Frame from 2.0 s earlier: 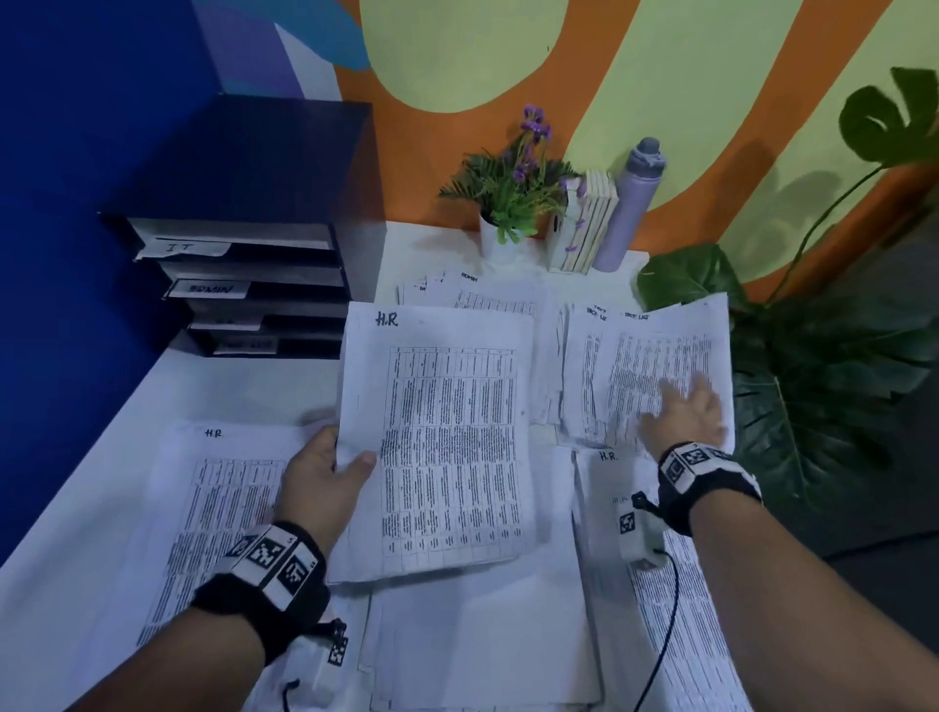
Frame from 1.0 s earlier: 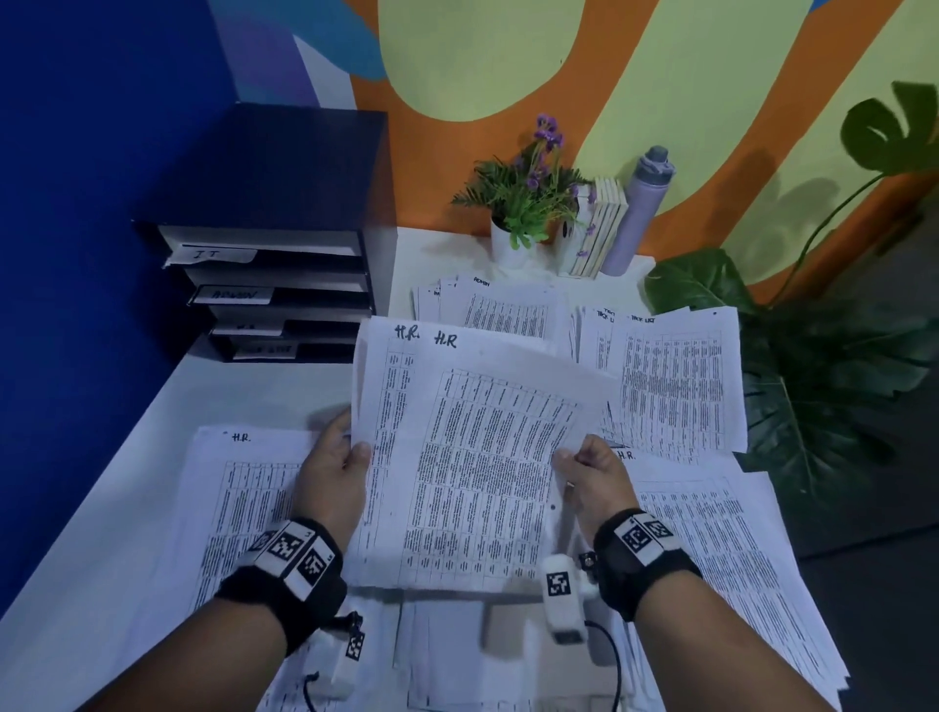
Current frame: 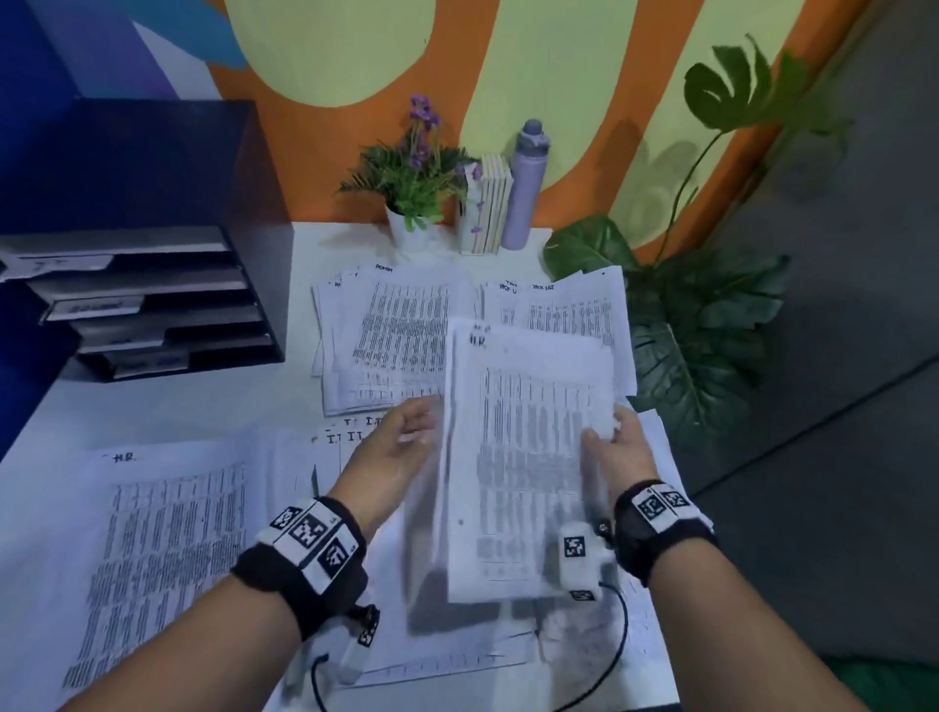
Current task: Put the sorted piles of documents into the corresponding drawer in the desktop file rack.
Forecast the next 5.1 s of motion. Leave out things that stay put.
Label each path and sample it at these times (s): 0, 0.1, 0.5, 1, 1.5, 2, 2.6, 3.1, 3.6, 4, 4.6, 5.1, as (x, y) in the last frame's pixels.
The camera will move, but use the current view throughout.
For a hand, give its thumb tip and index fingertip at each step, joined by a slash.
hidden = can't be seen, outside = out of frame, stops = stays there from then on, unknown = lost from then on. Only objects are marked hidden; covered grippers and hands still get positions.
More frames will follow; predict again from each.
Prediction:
H.R. printed sheets bunch: (525, 462) (558, 479) (616, 493) (594, 503) (594, 503) (594, 503) (594, 503) hidden hidden hidden hidden hidden
H.R. printed sheet: (161, 558) (161, 558) (161, 558) (219, 554) (285, 543) (274, 567) (367, 477) (585, 495) stops
Task List printed sheets bunch: hidden hidden hidden hidden (150, 511) (122, 546) (233, 501) (370, 475) (418, 470) (430, 473) (511, 336) (548, 330)
left hand: (427, 436)/(438, 406) (401, 448)/(407, 418) (276, 500)/(245, 463) (173, 596)/(139, 555) (130, 561)/(138, 537) (110, 578)/(102, 549) (174, 513)/(165, 483) (288, 479)/(273, 453) (315, 445)/(315, 428) (316, 431)/(323, 425) (301, 455)/(277, 422) (225, 530)/(177, 500)
right hand: (590, 431)/(598, 406) (623, 437)/(631, 400) (549, 455)/(538, 421) (273, 531)/(303, 512) (325, 518)/(333, 510) (322, 520)/(321, 519) (447, 477)/(430, 460) (641, 477)/(628, 458) (506, 438)/(515, 452) (501, 431)/(501, 442) (576, 382)/(558, 362) (524, 373)/(517, 344)

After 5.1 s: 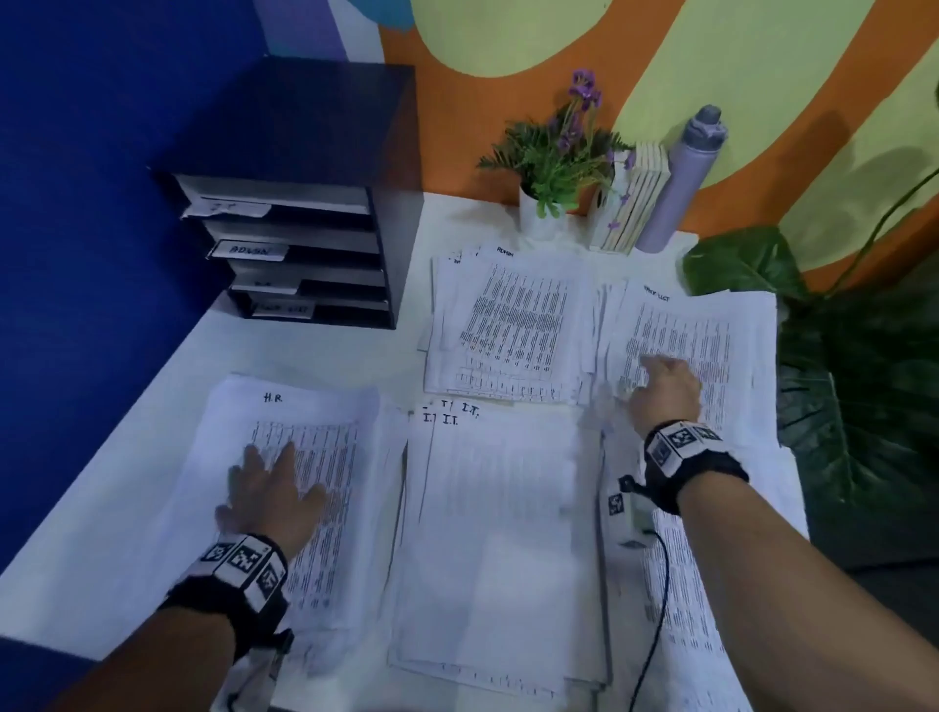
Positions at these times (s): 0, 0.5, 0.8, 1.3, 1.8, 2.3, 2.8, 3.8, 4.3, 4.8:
H.R. printed sheet: (293, 499) (287, 533) (330, 519) (341, 513) (373, 508) (371, 527) (370, 451) (683, 516) (731, 559) (731, 559)
Task List printed sheets bunch: hidden hidden (238, 455) (260, 468) (289, 485) (260, 496) (273, 400) (464, 439) (512, 462) (500, 460)
left hand: (319, 480)/(284, 440) (280, 524)/(251, 471) (251, 504)/(238, 462) (235, 487)/(241, 469) (253, 523)/(214, 474) (223, 498)/(217, 473) (263, 447)/(264, 429) (390, 435)/(387, 420) (438, 443)/(426, 425) (403, 439)/(390, 430)
right hand: (643, 396)/(640, 362) (350, 495)/(368, 491) (410, 489)/(411, 488) (425, 491)/(427, 494) (434, 498)/(465, 495) (433, 525)/(476, 497) (443, 457)/(474, 435) (781, 576)/(764, 555) (580, 467)/(599, 449) (583, 472)/(582, 481)

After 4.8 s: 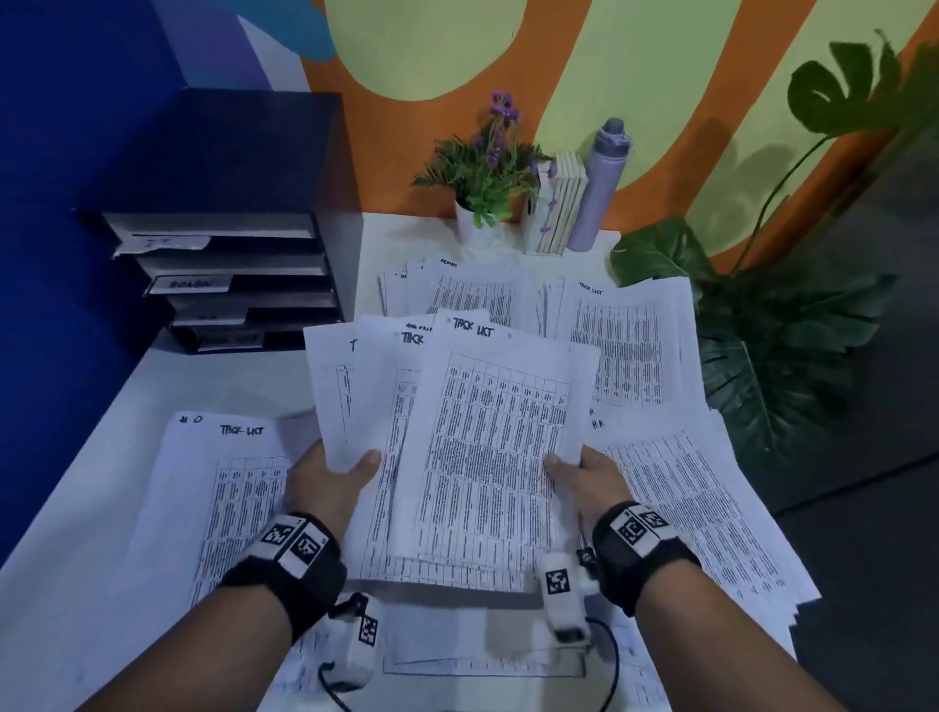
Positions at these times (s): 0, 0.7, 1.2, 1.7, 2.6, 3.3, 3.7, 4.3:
Task List printed sheets bunch: (469, 455) (477, 455) (446, 420) (619, 334) (584, 354) (584, 354) (584, 354) hidden
Task List printed sheets bunch: (227, 514) (227, 514) (227, 514) (227, 514) (305, 547) (337, 513) (319, 502) (540, 355)
left hand: (374, 449)/(361, 443) (373, 441)/(372, 442) (373, 426)/(385, 422) (338, 475)/(312, 438) (264, 569)/(233, 518) (226, 537)/(227, 515) (233, 506)/(233, 482) (274, 522)/(240, 475)
right hand: (547, 456)/(547, 464) (557, 457)/(560, 457) (514, 451)/(528, 402) (678, 365)/(693, 323) (351, 523)/(371, 510) (410, 501)/(435, 474) (375, 479)/(387, 465) (604, 406)/(593, 364)

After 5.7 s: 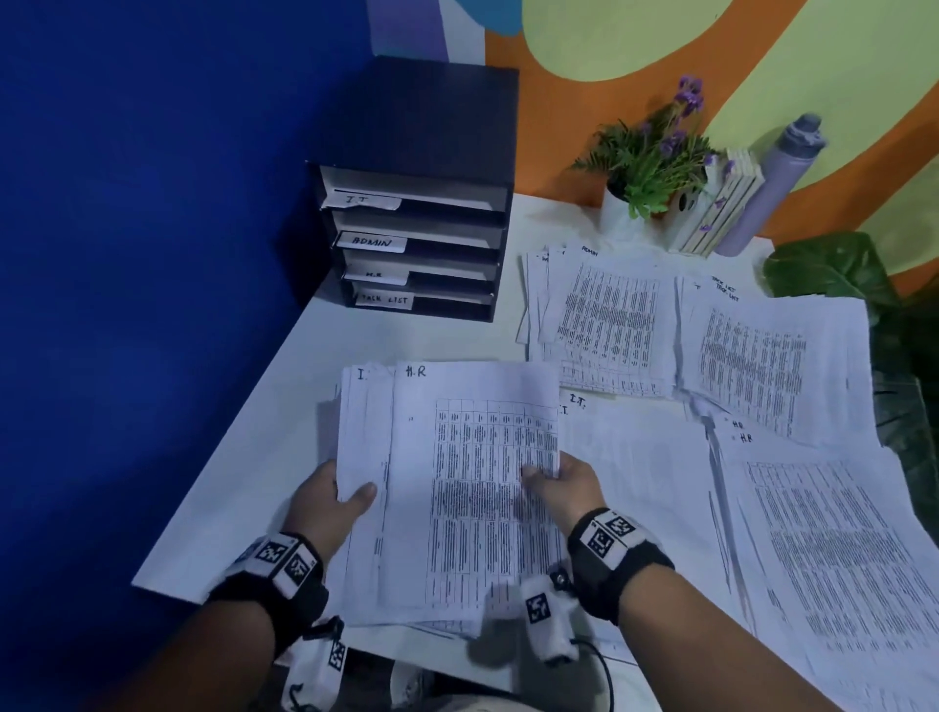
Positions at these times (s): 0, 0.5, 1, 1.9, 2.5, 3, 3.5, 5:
H.R. printed sheet: (477, 492) (480, 497) (515, 458) (832, 520) (843, 558) stops
I.T. faintly printed sheet: (364, 462) (355, 433) (404, 413) (616, 457) (637, 483) (657, 491) stops
Task List printed sheet: hidden hidden hidden hidden (553, 389) (594, 310) (743, 367) (746, 370)
H.R. printed sheets bunch: hidden hidden hidden (483, 453) (483, 453) (483, 453) (483, 453) (479, 485)
left hand: (372, 483)/(363, 467) (359, 465)/(348, 457) (399, 432)/(395, 420) (540, 426)/(528, 420) (513, 406)/(511, 406) (499, 322)/(521, 329) (504, 429)/(479, 391) (385, 465)/(376, 447)
right hand: (524, 469)/(527, 470) (528, 480)/(533, 480) (583, 452)/(593, 416) (803, 458)/(818, 430) (718, 473)/(721, 476) (657, 430)/(673, 410) (799, 418)/(803, 385) (539, 479)/(540, 472)

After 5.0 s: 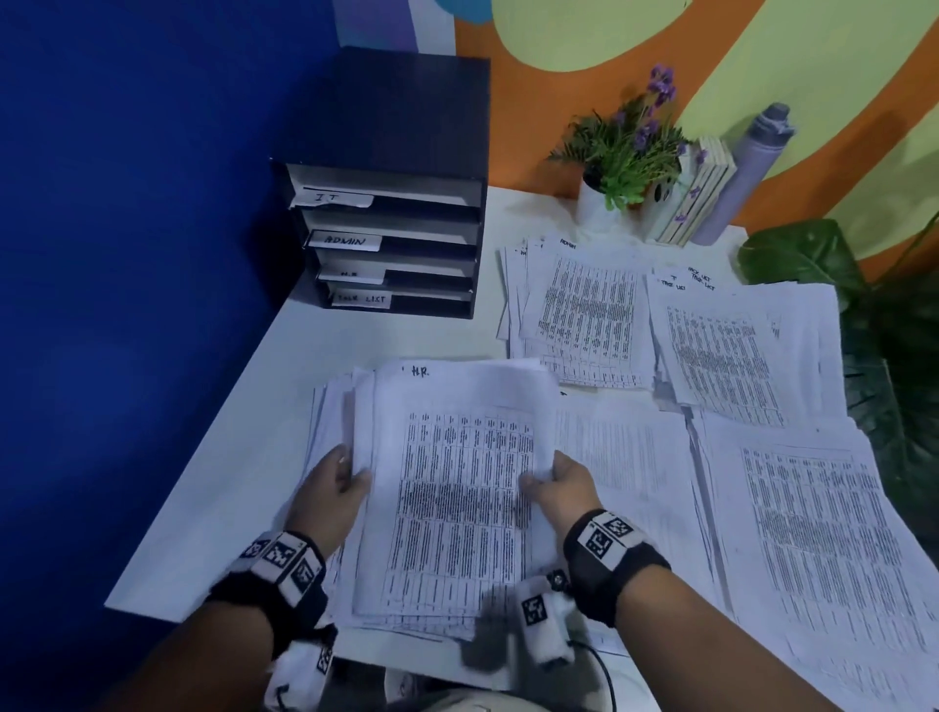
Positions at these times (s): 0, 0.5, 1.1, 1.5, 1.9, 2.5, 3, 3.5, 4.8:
H.R. printed sheets bunch: (458, 492) (451, 502) (461, 485) (476, 485) (459, 498) (466, 512) (474, 512) (457, 434) (777, 523)
I.T. faintly printed sheet: hidden hidden (374, 407) (352, 450) (411, 491) stops
left hand: (367, 470)/(357, 451) (360, 494)/(327, 429) (374, 456)/(369, 471) (343, 462)/(309, 435) (390, 470)/(380, 447) (365, 466)/(362, 449) (379, 453)/(381, 445) (389, 423)/(384, 401) (580, 528)/(589, 492)
right hand: (523, 476)/(524, 469) (529, 471)/(534, 467) (531, 481)/(526, 465) (547, 475)/(558, 474) (534, 462)/(534, 450) (549, 485)/(554, 480) (551, 479)/(555, 459) (537, 433)/(538, 400) (847, 524)/(904, 503)

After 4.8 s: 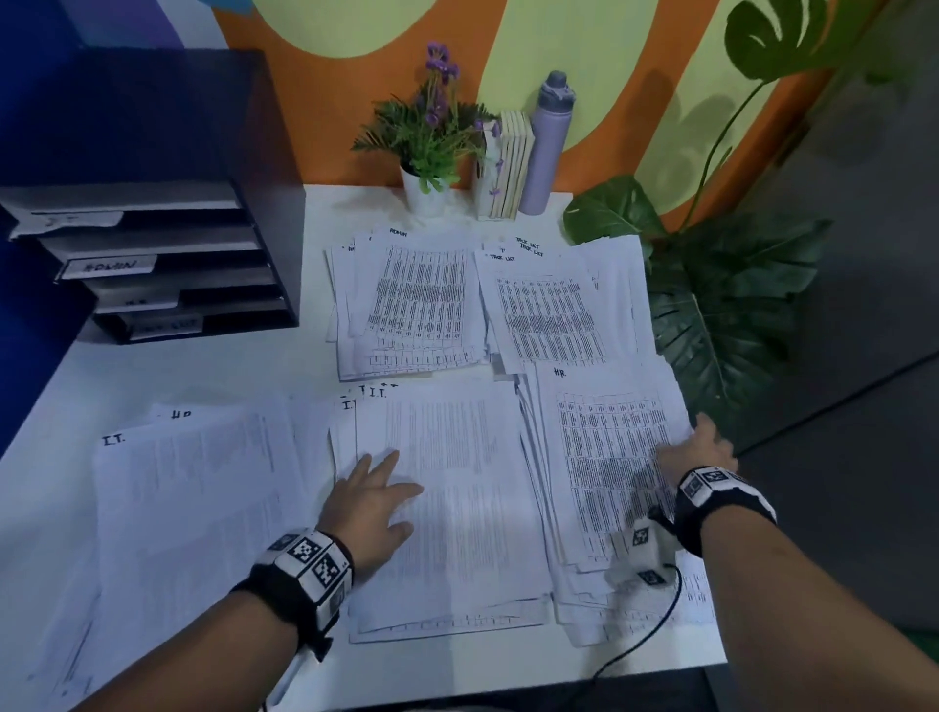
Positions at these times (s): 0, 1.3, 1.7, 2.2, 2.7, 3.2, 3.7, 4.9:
H.R. printed sheets bunch: (616, 462) (662, 490) stops
I.T. faintly printed sheet: (198, 536) (198, 536) (198, 536) (198, 536) (198, 536) (269, 531) (282, 552) (431, 477)
H.R. printed sheets bunch: hidden hidden hidden hidden hidden (150, 487) (156, 509) (227, 516)
left hand: (410, 517)/(422, 478) (407, 528)/(413, 496) (409, 526)/(414, 495) (406, 513)/(412, 479) (222, 513)/(177, 485) (187, 536)/(148, 498) (186, 563)/(139, 531) (122, 508)/(123, 508)
right hand: (660, 450)/(702, 419) (524, 367)/(520, 346) (515, 374)/(533, 330) (543, 402)/(541, 385) (346, 454)/(347, 448) (356, 470)/(372, 462) (357, 487)/(387, 457) (329, 463)/(339, 469)

